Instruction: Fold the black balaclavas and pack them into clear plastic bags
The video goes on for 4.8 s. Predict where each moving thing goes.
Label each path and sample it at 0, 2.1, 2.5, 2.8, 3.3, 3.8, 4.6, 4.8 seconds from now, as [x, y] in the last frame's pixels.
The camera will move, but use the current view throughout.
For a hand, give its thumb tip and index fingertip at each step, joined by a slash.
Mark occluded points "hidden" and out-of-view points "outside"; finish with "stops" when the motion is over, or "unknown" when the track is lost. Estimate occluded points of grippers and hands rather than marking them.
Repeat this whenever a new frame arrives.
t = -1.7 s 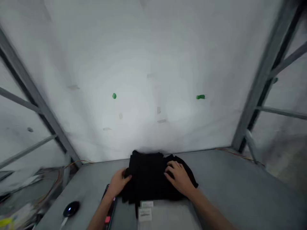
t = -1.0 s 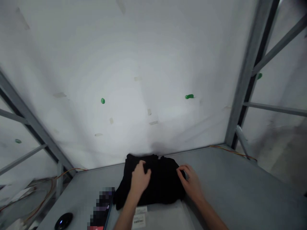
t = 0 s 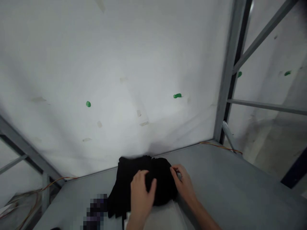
black balaclava: [162, 179] [174, 165] [146, 210] [147, 201] [143, 185] [140, 187] [135, 188] [132, 189]
clear plastic bag: [161, 218] [137, 163] [148, 170] [147, 172] [143, 174] [143, 178] [141, 183] [139, 183]
left hand: [152, 182]/[148, 176] [120, 181]/[126, 171] [137, 191]/[143, 177] [135, 202]/[143, 179] [130, 203]/[139, 186] [136, 197]/[140, 196] [124, 211]/[126, 204] [118, 212]/[124, 210]
right hand: [173, 169]/[170, 171] [177, 172]/[175, 162] [149, 209]/[145, 208] [148, 193]/[145, 189] [145, 188]/[140, 183] unknown

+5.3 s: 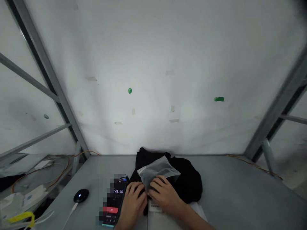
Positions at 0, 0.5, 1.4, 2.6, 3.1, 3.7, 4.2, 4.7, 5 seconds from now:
black balaclava: [158, 174] [161, 176] [159, 174] [157, 173] [165, 174] [222, 170] stops
clear plastic bag: [158, 172] [161, 174] [157, 172] [155, 172] [164, 174] [221, 170] stops
left hand: [142, 193]/[148, 194] [142, 190]/[147, 191] [159, 186]/[163, 187] [157, 185]/[160, 186] [153, 186]/[157, 181] [143, 164]/[150, 158] [140, 157]/[145, 158] [135, 186]/[141, 184] [137, 175]/[138, 174]
right hand: [150, 195]/[149, 194] [178, 179]/[173, 179] [174, 180]/[174, 180] [169, 185]/[165, 187] [184, 173]/[178, 171] [192, 166]/[189, 160] [179, 162]/[174, 160] [185, 197]/[180, 190] [189, 177]/[184, 178]

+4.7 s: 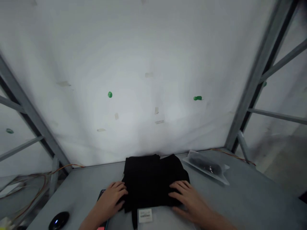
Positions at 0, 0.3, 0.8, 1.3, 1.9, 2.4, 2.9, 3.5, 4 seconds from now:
black balaclava: [154, 181] [153, 181] [153, 182] [152, 181] [152, 180] [153, 180] [151, 180] [156, 182] [175, 177]
left hand: [123, 200]/[129, 196] [123, 188]/[125, 186] [126, 185]/[127, 186] [124, 185]/[126, 183] [129, 181]/[133, 173] [132, 180]/[131, 180] [118, 172]/[118, 170] [135, 177]/[133, 175] [169, 178]/[168, 174]
right hand: [174, 202]/[169, 196] [176, 181]/[172, 182] [175, 184]/[176, 192] [172, 181]/[166, 177] [163, 180]/[161, 182] [165, 181]/[159, 178] [177, 170]/[173, 166] [179, 168]/[176, 171] [180, 167]/[176, 169]

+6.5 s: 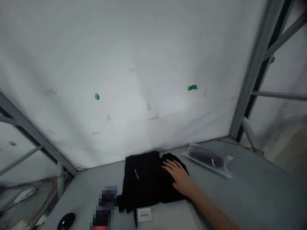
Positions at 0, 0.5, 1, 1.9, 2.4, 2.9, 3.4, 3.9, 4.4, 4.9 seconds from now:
black balaclava: [171, 175] [178, 167] [151, 191] [148, 179] [147, 174] [146, 176] [144, 178] [141, 175] [140, 177] [196, 155]
clear plastic bag: [164, 217] [150, 166] [149, 164] [140, 169] [142, 173] [141, 176] [139, 178] [137, 177] [136, 179] [194, 154]
right hand: [177, 184]/[162, 168] [182, 165]/[182, 154] [162, 185]/[158, 182] unknown

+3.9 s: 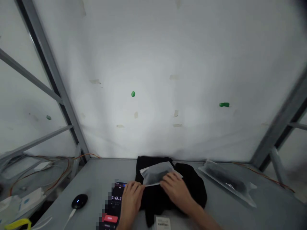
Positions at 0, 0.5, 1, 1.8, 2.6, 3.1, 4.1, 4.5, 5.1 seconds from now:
black balaclava: [160, 174] [160, 176] [219, 170] [227, 174] stops
clear plastic bag: [159, 174] [159, 176] [218, 169] [227, 174] stops
black balaclava: hidden hidden [170, 184] [169, 183] [169, 183] [166, 183] [164, 185] [167, 184] [179, 185]
left hand: [142, 190]/[146, 188] [145, 190]/[148, 188] [147, 217]/[153, 205] [144, 209]/[152, 210] [140, 184]/[141, 182] [141, 171]/[144, 169] [143, 176]/[141, 176] [141, 176]/[141, 170] [166, 180]/[165, 171]
right hand: [164, 185]/[162, 187] [168, 179]/[162, 174] [226, 181]/[220, 171] [198, 196]/[192, 195] [189, 191]/[192, 193] [169, 172]/[165, 167] [173, 187]/[175, 190] [183, 178]/[183, 182] [196, 179]/[196, 186]

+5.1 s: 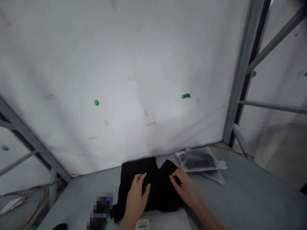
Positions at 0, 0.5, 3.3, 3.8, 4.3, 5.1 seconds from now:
black balaclava: [157, 185] [155, 187] [165, 184] [165, 184] [165, 184] [143, 207]
clear plastic bag: [162, 221] [162, 221] [162, 221] [162, 221] [157, 200] [151, 176]
left hand: [145, 184]/[145, 174] [134, 192]/[130, 191] unknown
right hand: [171, 176]/[173, 182] [170, 176]/[172, 182] [172, 203]/[157, 184] [171, 202]/[158, 183] [173, 201]/[159, 180] [149, 213]/[141, 207]

